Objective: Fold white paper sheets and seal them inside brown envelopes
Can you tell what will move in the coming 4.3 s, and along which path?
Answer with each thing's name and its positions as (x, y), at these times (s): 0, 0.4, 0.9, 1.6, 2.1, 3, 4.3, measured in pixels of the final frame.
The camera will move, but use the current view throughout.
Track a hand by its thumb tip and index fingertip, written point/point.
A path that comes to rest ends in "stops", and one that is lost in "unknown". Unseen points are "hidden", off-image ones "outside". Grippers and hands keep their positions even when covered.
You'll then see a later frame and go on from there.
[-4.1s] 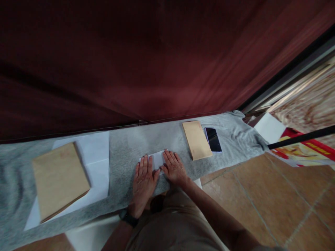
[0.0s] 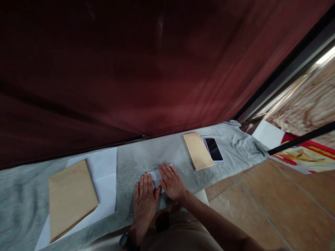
left hand: (157, 188)/(150, 175) (155, 184)/(150, 175) (148, 179)/(150, 175) (148, 192)/(155, 187) (152, 192)/(158, 186) (155, 187)/(149, 173) (155, 188)/(151, 176)
right hand: (161, 180)/(159, 169) (165, 177)/(162, 167) (170, 168)/(165, 167) (175, 183)/(169, 182) (157, 183)/(155, 172) (164, 177)/(163, 166) (159, 182)/(157, 171)

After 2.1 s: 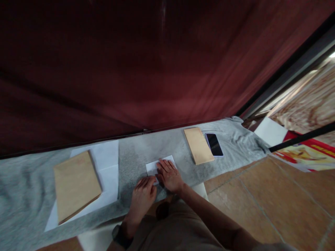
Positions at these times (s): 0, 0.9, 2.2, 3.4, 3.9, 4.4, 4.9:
brown envelope: (77, 185) (77, 185) (77, 185) hidden (115, 173) (126, 174) (133, 172)
left hand: (153, 184)/(158, 179) (156, 179)/(150, 166) (156, 181)/(152, 168) unknown
right hand: (158, 176)/(156, 165) (164, 170)/(164, 159) (160, 174)/(158, 164) (164, 174)/(161, 164) (164, 173)/(161, 164) (154, 169)/(151, 168) (159, 170)/(156, 169)

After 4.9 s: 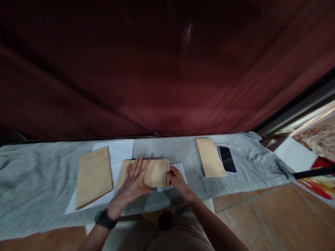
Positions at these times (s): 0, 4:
brown envelope: (143, 173) (176, 214)
left hand: (149, 189)/(150, 164) (163, 210)/(177, 206)
right hand: (168, 175)/(164, 173) (148, 209)/(145, 190)

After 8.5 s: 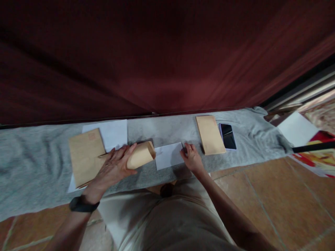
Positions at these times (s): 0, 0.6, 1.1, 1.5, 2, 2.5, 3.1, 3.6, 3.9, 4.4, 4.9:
folded white paper sheet: (169, 155) (169, 157) (168, 156) (173, 156) (177, 157) (178, 160) (178, 166) (181, 157) (179, 157) (182, 148) (171, 158)
left hand: (134, 167)/(134, 146) (159, 181)/(159, 166) (165, 179)/(164, 167) (168, 179)/(168, 168) (167, 166)/(160, 156) (168, 166)/(165, 163) (168, 166)/(168, 164) (140, 170)/(138, 144) (141, 169)/(142, 143) (142, 168)/(143, 145) (142, 168)/(143, 147)
right hand: (182, 151)/(183, 144) (179, 153)/(180, 151) (178, 154)/(179, 154) (184, 157)/(185, 157) (187, 159)/(187, 150) (189, 159)/(185, 156) (187, 164)/(184, 161) (187, 156)/(186, 154) (187, 156)/(185, 154) (190, 150)/(188, 148) (179, 155)/(176, 155)

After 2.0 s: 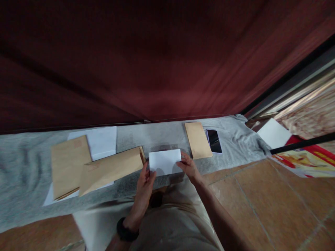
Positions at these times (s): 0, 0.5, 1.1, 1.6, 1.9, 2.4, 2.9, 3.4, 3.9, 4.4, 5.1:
folded white paper sheet: (165, 162) (166, 164) (165, 170) (169, 162) (168, 162) (170, 153) (159, 162) (156, 160) (155, 159) (157, 156) (160, 156)
brown envelope: (112, 169) (112, 169) (112, 169) (112, 167) (115, 166) (117, 169) (115, 171) (116, 168) (121, 166) (132, 165) (135, 163)
left hand: (155, 171)/(149, 162) (157, 171)/(154, 168) (156, 170)/(157, 170) (128, 177)/(128, 150) (129, 176)/(131, 149) (130, 175)/(132, 151) (131, 176)/(132, 153) (132, 174)/(133, 153) (135, 173)/(137, 153) (142, 173)/(146, 154) (145, 170)/(148, 151)
right hand: (176, 163)/(176, 155) (177, 163)/(174, 161) (175, 168)/(172, 166) (176, 161)/(175, 159) (175, 161)/(175, 159) (179, 154)/(177, 153) (167, 160)/(166, 161) (164, 158)/(162, 160) (166, 156)/(168, 162) (157, 160)/(153, 162) (161, 159)/(162, 155)

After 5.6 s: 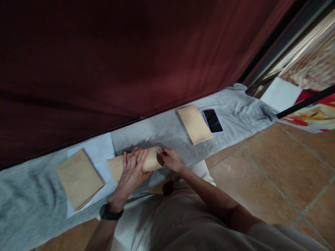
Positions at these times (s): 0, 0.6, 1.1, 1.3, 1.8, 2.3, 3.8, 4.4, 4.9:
brown envelope: (136, 164) (147, 134) (149, 142) (150, 146) (149, 150) stops
left hand: (149, 168)/(146, 150) (143, 161)/(143, 157) (156, 160)/(155, 158) (155, 161)/(155, 161) (154, 166)/(152, 170) (150, 136)/(151, 127) (167, 172)/(169, 159) (157, 169)/(164, 163) (151, 139)/(151, 128)
right hand: (158, 155)/(158, 157) (163, 146)/(163, 146) (162, 155)/(167, 157) unknown

